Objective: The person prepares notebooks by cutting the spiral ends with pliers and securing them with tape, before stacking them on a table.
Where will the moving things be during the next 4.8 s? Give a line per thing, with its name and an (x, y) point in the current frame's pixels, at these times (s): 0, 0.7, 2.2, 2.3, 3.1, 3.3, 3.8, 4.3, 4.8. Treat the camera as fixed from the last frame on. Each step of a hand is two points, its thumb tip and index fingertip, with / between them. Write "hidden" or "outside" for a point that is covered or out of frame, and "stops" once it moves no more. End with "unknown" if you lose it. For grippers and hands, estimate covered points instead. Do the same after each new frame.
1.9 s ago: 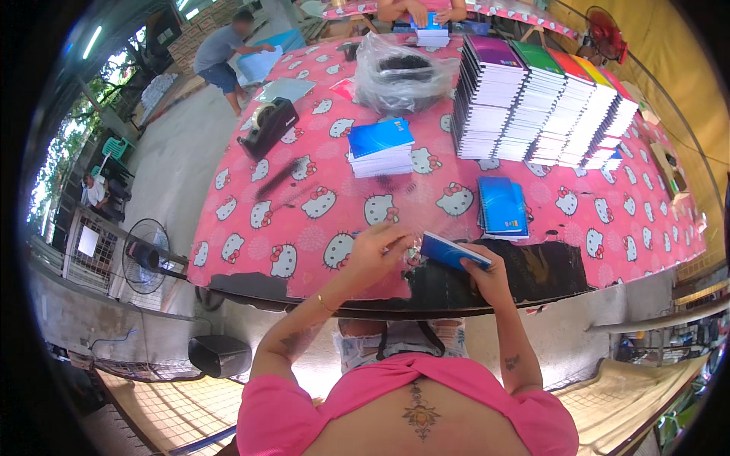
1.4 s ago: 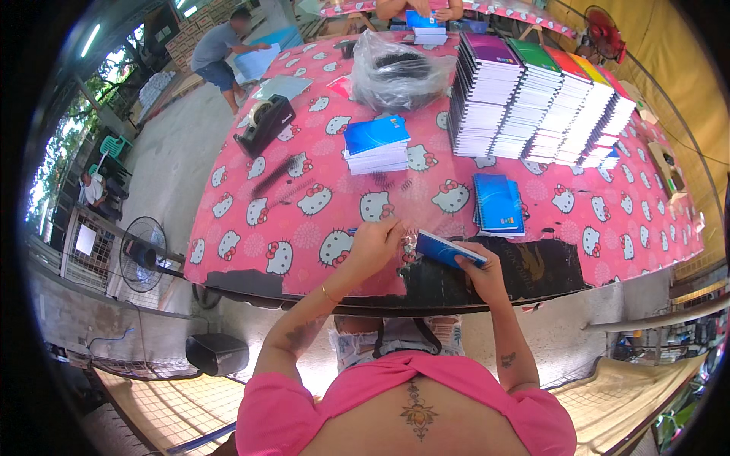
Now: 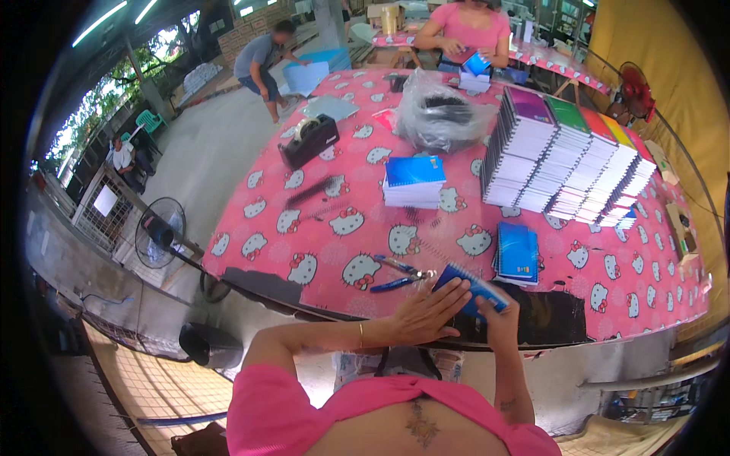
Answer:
small blue notebook: (470, 292) (480, 297) (477, 297) (483, 297) (473, 284) (473, 284) (473, 285) (483, 287) (510, 234)
blue-handled pliers: (403, 275) (403, 275) (403, 275) (403, 275) (436, 281) (434, 281) (431, 281) (422, 280) (402, 278)
black spiral coil: (443, 259) hidden (476, 282) (479, 289) (454, 282) (454, 283) (455, 287) (477, 279) (496, 228)
left hand: (462, 321)/(468, 278) (475, 312)/(483, 267) (468, 302)/(476, 285) (465, 299)/(473, 281) (432, 264)/(435, 277) (433, 264)/(436, 276) (431, 266)/(433, 278) (414, 274)/(419, 259) (410, 189)/(415, 174)
right hand: (476, 297)/(478, 283) (467, 298)/(466, 284) (485, 296)/(489, 290) (480, 300)/(483, 290) (464, 319)/(466, 303) unknown

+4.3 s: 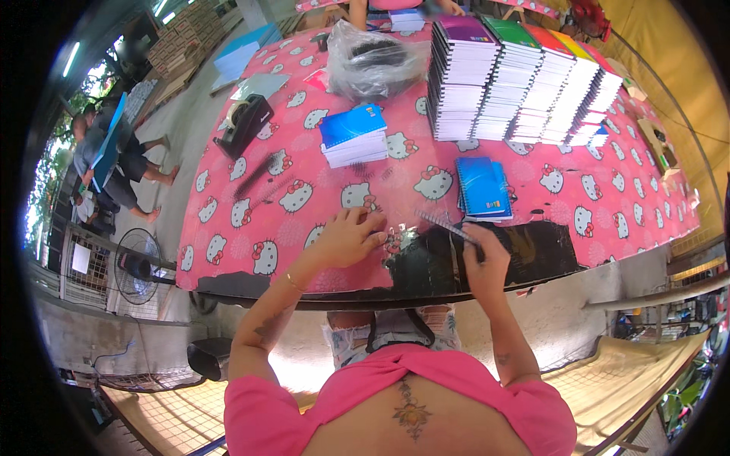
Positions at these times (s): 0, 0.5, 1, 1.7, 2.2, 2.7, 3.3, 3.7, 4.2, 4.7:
small blue notebook: (454, 234) (474, 169) (481, 175) stops
small blue notebook: (352, 124) (352, 120) (449, 238) (438, 234) (437, 236) (439, 240) (435, 244) (439, 243) (436, 243) (447, 247)
blue-handled pliers: (386, 239) (365, 242) stops
black spiral coil: (446, 226) (458, 166) (462, 173) stops
black spiral coil: (269, 196) (269, 196) (269, 196) (275, 181) (382, 222) (386, 215) (386, 223) (381, 207) (384, 211) (384, 202)
left hand: (378, 234)/(381, 216) (353, 145)/(355, 128) (429, 234)/(427, 208) (293, 173)/(289, 166) (392, 226)/(394, 218) (406, 232)/(408, 218) (410, 232)/(406, 219) (427, 233)/(417, 198) (418, 230)/(419, 210) (441, 259)/(426, 214)
right hand: (469, 248)/(467, 233) (485, 188)/(493, 163) (454, 241)/(462, 224) (450, 239)/(451, 225) (448, 240)/(447, 227) (449, 244)/(449, 233) (448, 246)/(447, 235) (445, 247)/(446, 233) (450, 246)/(451, 233) (455, 244)/(458, 229)

